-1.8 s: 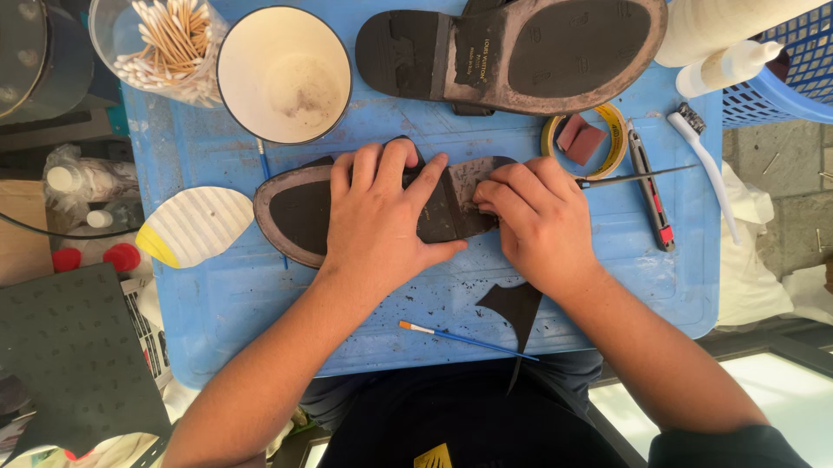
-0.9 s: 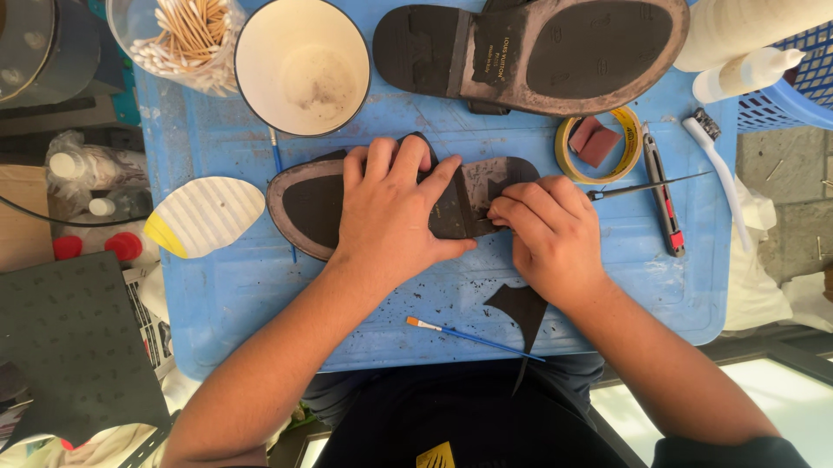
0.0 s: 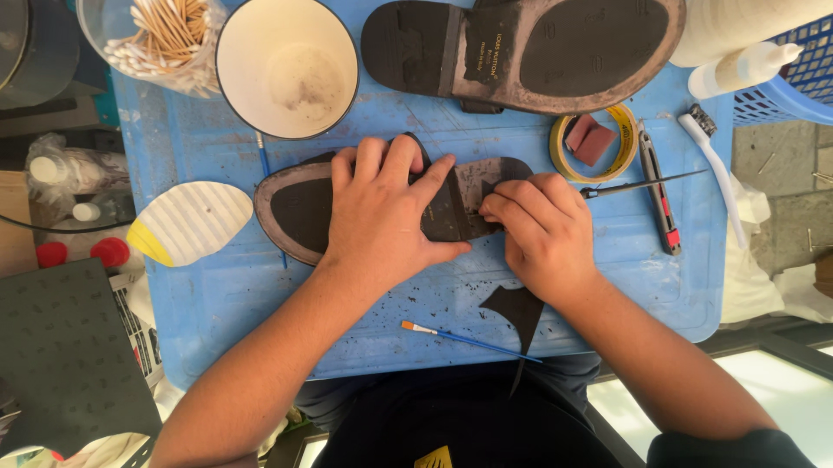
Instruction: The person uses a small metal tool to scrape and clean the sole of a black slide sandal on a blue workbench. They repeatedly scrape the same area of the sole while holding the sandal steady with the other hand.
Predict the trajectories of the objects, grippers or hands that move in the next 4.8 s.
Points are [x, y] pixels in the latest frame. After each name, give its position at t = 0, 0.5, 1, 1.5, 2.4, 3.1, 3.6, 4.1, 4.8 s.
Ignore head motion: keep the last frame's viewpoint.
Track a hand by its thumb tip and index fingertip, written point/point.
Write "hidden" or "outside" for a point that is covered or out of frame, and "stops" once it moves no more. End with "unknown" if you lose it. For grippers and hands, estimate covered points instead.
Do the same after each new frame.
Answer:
thin metal scraping tool: [592, 192] [591, 201] [592, 201] [587, 198] [581, 189] [580, 184] [581, 181] [615, 181] [602, 192]
right hand: [508, 219]/[489, 204] [498, 221]/[486, 214] [498, 220]/[487, 210] [506, 227]/[488, 212] [507, 231]/[488, 221] [505, 232]/[488, 224] [503, 225]/[488, 216] [528, 207]/[523, 199] [499, 213]/[495, 203]

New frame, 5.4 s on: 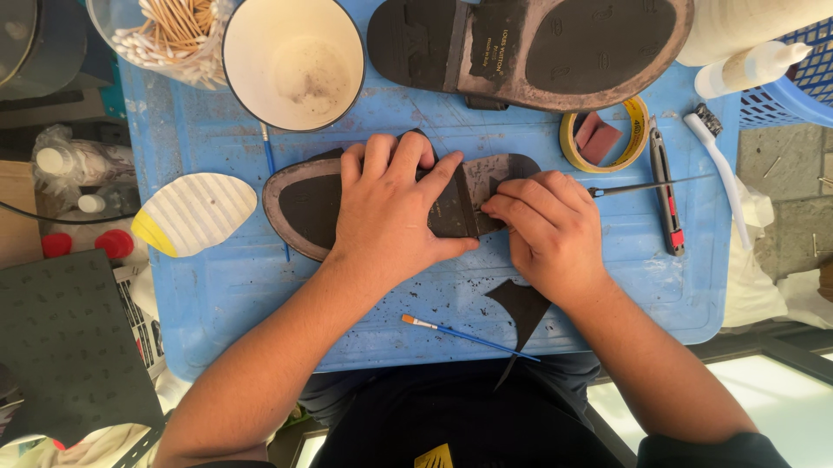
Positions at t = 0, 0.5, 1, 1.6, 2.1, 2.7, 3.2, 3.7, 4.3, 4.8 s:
black slide sandal: [400, 200] [399, 201] [400, 201] [401, 201] [400, 203] [402, 203] [402, 202] [399, 212] [417, 246] [422, 264]
thin metal scraping tool: [597, 192] [598, 191] [599, 192] [597, 191] [596, 195] [597, 191] [611, 190] [616, 200] [602, 203] [605, 178]
left hand: [469, 251]/[453, 161] [469, 248]/[455, 160] [470, 250]/[456, 160] [469, 251]/[457, 161] [468, 253]/[456, 163] [467, 256]/[455, 164] [471, 251]/[458, 161] [474, 235]/[426, 163] [475, 227]/[434, 124] [480, 224]/[462, 130]
right hand: [503, 212]/[491, 203] [513, 215]/[491, 201] [511, 217]/[492, 204] [515, 223]/[492, 209] [513, 221]/[490, 207] [517, 231]/[494, 221] [530, 224]/[510, 213] [540, 194]/[549, 184] [517, 209]/[519, 195] [505, 194]/[511, 181]

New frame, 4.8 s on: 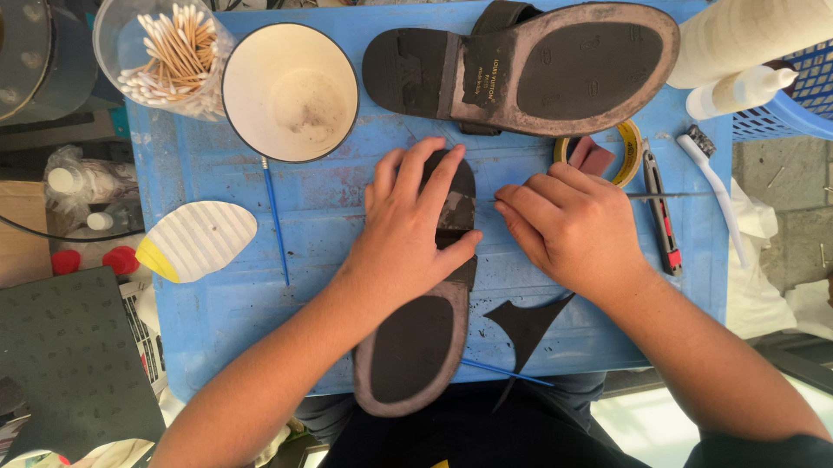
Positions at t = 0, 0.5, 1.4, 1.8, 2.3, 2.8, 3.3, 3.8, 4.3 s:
thin metal scraping tool: [601, 196] [584, 191] [581, 201] [582, 208] [575, 202] [573, 208] [570, 211] [569, 216] [565, 210]
left hand: [479, 241]/[460, 150] [463, 255]/[465, 170] [466, 253]/[456, 183] [464, 256]/[455, 184] [464, 254]/[457, 182] [464, 254]/[457, 182] [465, 259]/[457, 182] stops
right hand: [503, 212]/[509, 199] [479, 212]/[480, 196] [476, 214]/[479, 201] [477, 221]/[478, 208] [475, 214]/[478, 201] [473, 223]/[476, 209] [476, 231]/[476, 216] [483, 236]/[477, 218] [479, 216]/[476, 207]

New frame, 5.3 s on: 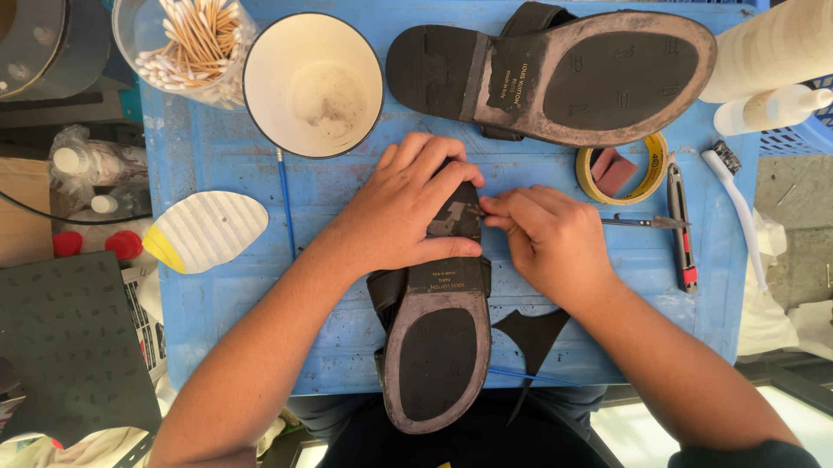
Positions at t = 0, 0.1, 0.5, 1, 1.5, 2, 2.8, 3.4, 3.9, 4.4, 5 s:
thin metal scraping tool: [582, 218] [583, 215] [610, 226] [601, 196] [597, 200] [604, 204] [595, 193] [594, 196] [597, 204] stops
left hand: [478, 261]/[474, 184] [480, 259]/[476, 181] [486, 217]/[475, 191] [472, 259]/[476, 185] [475, 258]/[469, 187] [476, 259]/[469, 189] [474, 259]/[468, 188] [474, 257]/[467, 188] [473, 254]/[467, 186] [475, 260]/[470, 186] [472, 276]/[466, 188]
right hand: [494, 215]/[493, 208] [491, 213]/[491, 202] [518, 218]/[531, 210] [499, 216]/[500, 207] [499, 216]/[493, 210] [502, 215]/[494, 212] [502, 211]/[491, 205] [500, 212]/[490, 208] [500, 218]/[490, 212] stops

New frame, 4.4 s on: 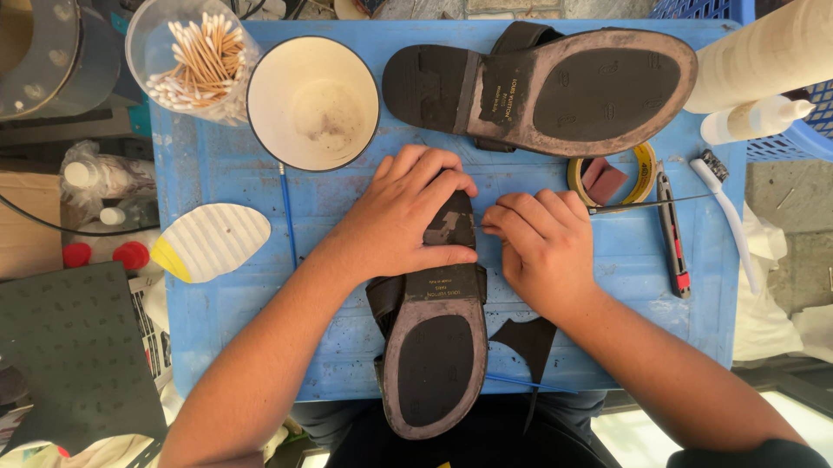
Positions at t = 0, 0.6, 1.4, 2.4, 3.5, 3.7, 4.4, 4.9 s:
thin metal scraping tool: [595, 211] [591, 208] [589, 210] [589, 209] [589, 212] [588, 214] [583, 222] [578, 239]
left hand: [474, 264]/[467, 193] [471, 280]/[464, 195] stops
right hand: [504, 226]/[490, 220] [500, 224]/[487, 218] [498, 230]/[484, 222] [500, 230]/[487, 224] [502, 233]/[486, 227] [494, 238]/[486, 229] [495, 234]/[486, 229] [492, 243]/[484, 236]

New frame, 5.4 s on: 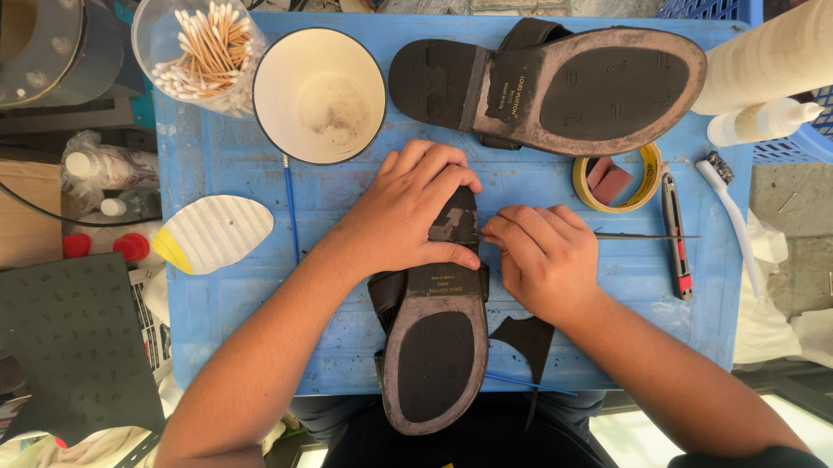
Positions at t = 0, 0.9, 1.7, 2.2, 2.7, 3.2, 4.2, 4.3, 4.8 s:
black slide sandal: [435, 298] [436, 299] [413, 300] [402, 266] [405, 263] [409, 264] [401, 249] stops
thin metal scraping tool: [588, 235] [596, 232] [593, 232] [611, 234] [583, 257] [593, 266] [587, 249] stops
left hand: [476, 277]/[471, 190] [465, 206]/[473, 192] [481, 284]/[466, 168] [476, 300]/[485, 197] [475, 292]/[480, 192] [477, 300]/[476, 197] [455, 297]/[492, 206] [460, 298]/[493, 206] [462, 295]/[472, 218]
right hand: [502, 234]/[493, 227] [515, 230]/[516, 216] [519, 239]/[524, 222] [520, 267]/[520, 248] [500, 295]/[501, 278] [507, 287]/[506, 279] [503, 276]/[493, 266] [503, 273]/[491, 265] [496, 263]/[491, 253]

